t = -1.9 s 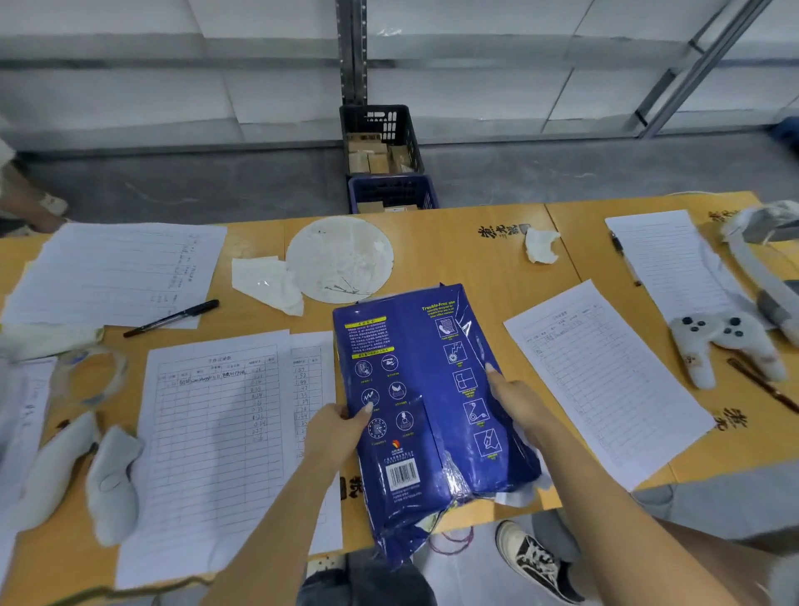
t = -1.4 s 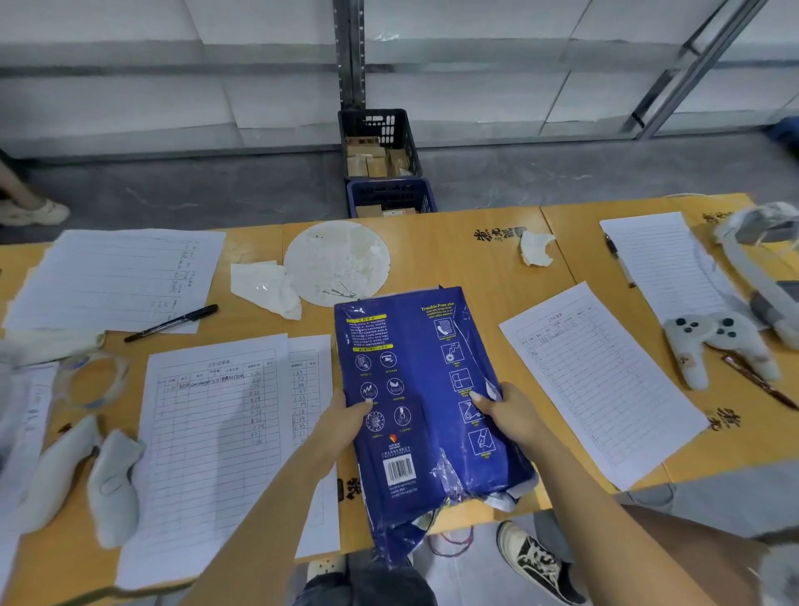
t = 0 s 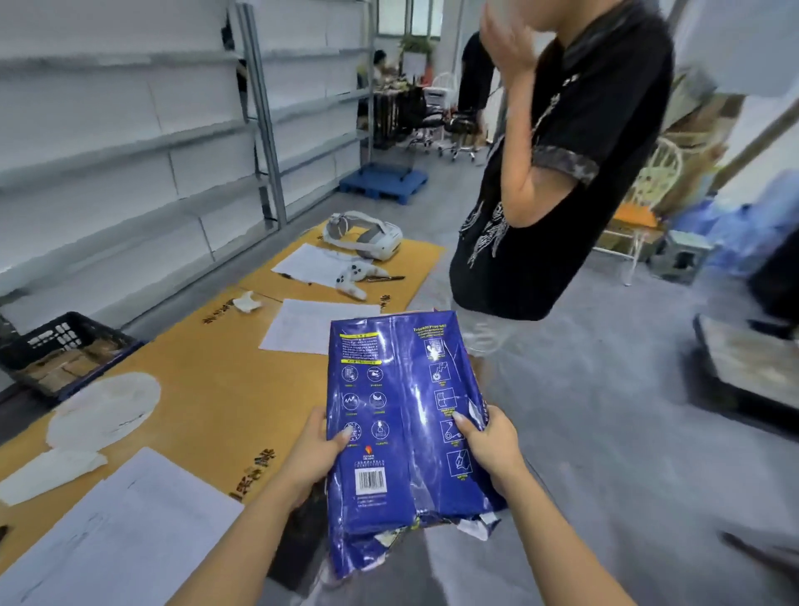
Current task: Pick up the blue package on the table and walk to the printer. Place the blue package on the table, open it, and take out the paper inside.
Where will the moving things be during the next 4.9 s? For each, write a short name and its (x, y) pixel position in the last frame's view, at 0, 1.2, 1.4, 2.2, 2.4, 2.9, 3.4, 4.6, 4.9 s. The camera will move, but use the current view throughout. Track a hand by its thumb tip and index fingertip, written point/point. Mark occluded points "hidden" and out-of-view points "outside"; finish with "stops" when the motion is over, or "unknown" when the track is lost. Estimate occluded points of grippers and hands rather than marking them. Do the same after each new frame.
left hand: (353, 428)/(345, 414) outside unknown

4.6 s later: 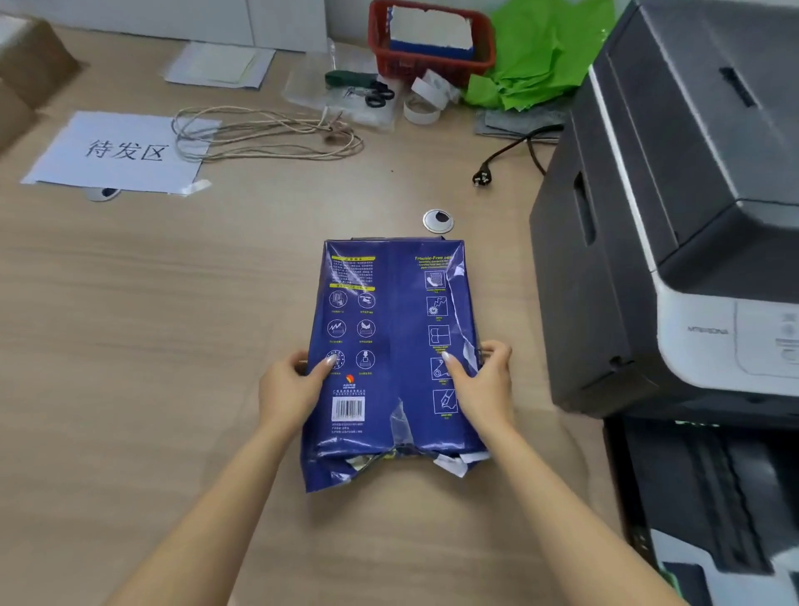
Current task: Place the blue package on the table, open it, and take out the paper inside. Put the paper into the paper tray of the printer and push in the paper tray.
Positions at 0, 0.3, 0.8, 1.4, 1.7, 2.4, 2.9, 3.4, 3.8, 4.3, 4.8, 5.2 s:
white paper sheets: hidden hidden hidden hidden hidden hidden hidden (449, 404) (449, 404) (422, 448) (392, 498) (408, 591)
left hand: (335, 356)/(329, 361) (335, 383)/(312, 382) (365, 423)/(358, 419) (384, 444)/(383, 410) (391, 462)/(404, 429) (418, 473)/(405, 422) (405, 444)/(395, 421) (382, 438)/(373, 444) (382, 440)/(377, 438) (352, 451)/(327, 458) (323, 516)/(322, 533) outside
right hand: (446, 355)/(476, 348) (409, 410)/(413, 401) (395, 409)/(406, 406) (403, 515)/(414, 522) (400, 525)/(415, 530) (498, 446)/(473, 423) (506, 446)/(488, 420) (473, 441)/(482, 413) (457, 430)/(467, 423) (476, 458)/(465, 458) (462, 530)/(455, 537) outside

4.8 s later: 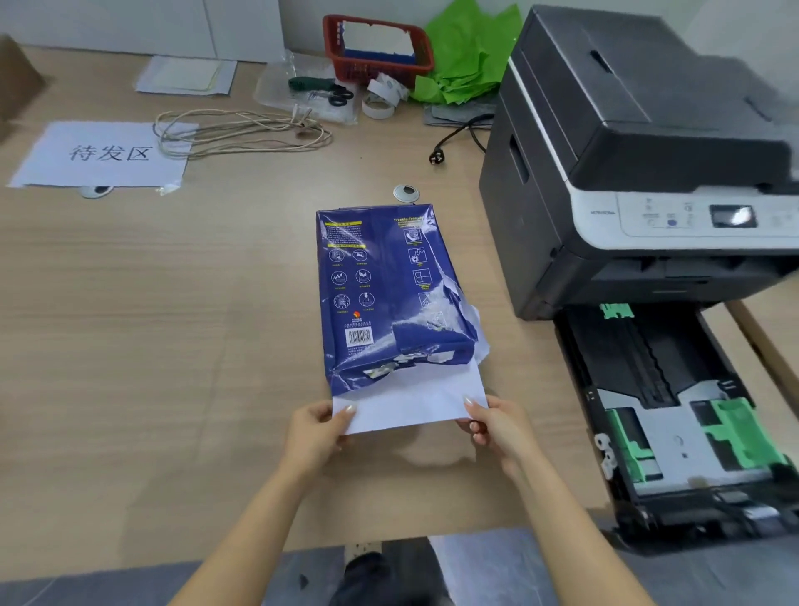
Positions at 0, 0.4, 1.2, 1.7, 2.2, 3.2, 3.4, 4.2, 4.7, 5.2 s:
white paper sheets: (406, 390) (429, 437) (775, 551) (744, 432) (687, 403) (675, 391) (673, 393) (673, 393) (673, 393) (729, 428)
black printer paper tray: (668, 419) (668, 419) (668, 419) (668, 419) (668, 419) (668, 419) (668, 419) (668, 419) (668, 419) (628, 392)
left hand: (355, 407)/(356, 417) (359, 490)/(373, 498) outside (700, 509)/(713, 517) (663, 473)/(633, 466) (658, 461)/(636, 456) (662, 464)/(619, 431) (649, 472)/(628, 439) (665, 473)/(628, 439) (741, 574)/(613, 525)
right hand: (462, 403)/(458, 408) (500, 485)/(500, 495) outside outside (796, 475)/(781, 461) (762, 449)/(781, 432) (775, 458)/(781, 421) (782, 459)/(755, 437) (786, 457)/(781, 421) outside

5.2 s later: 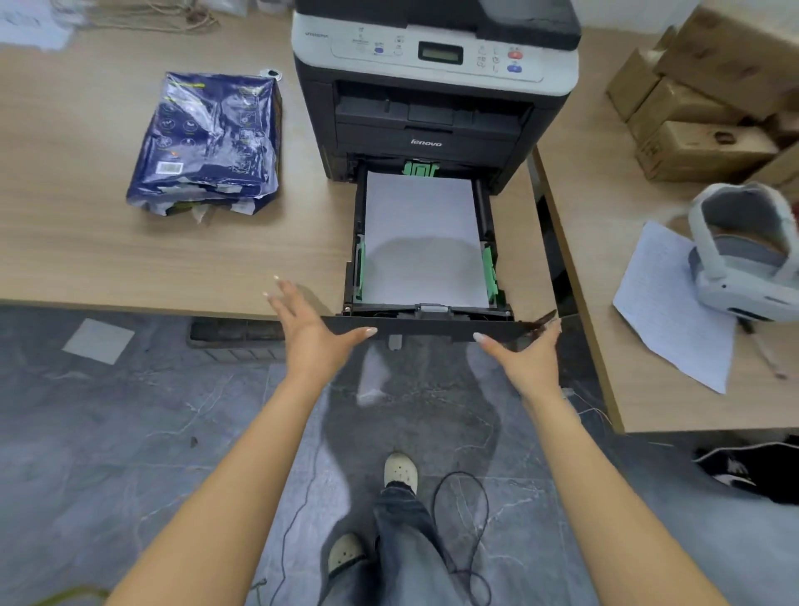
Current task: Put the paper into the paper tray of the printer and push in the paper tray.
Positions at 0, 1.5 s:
black printer paper tray: (424, 256) (419, 231)
left hand: (375, 327)/(278, 280) (371, 164)/(316, 166)
right hand: (478, 334)/(556, 317) (473, 172)/(511, 178)

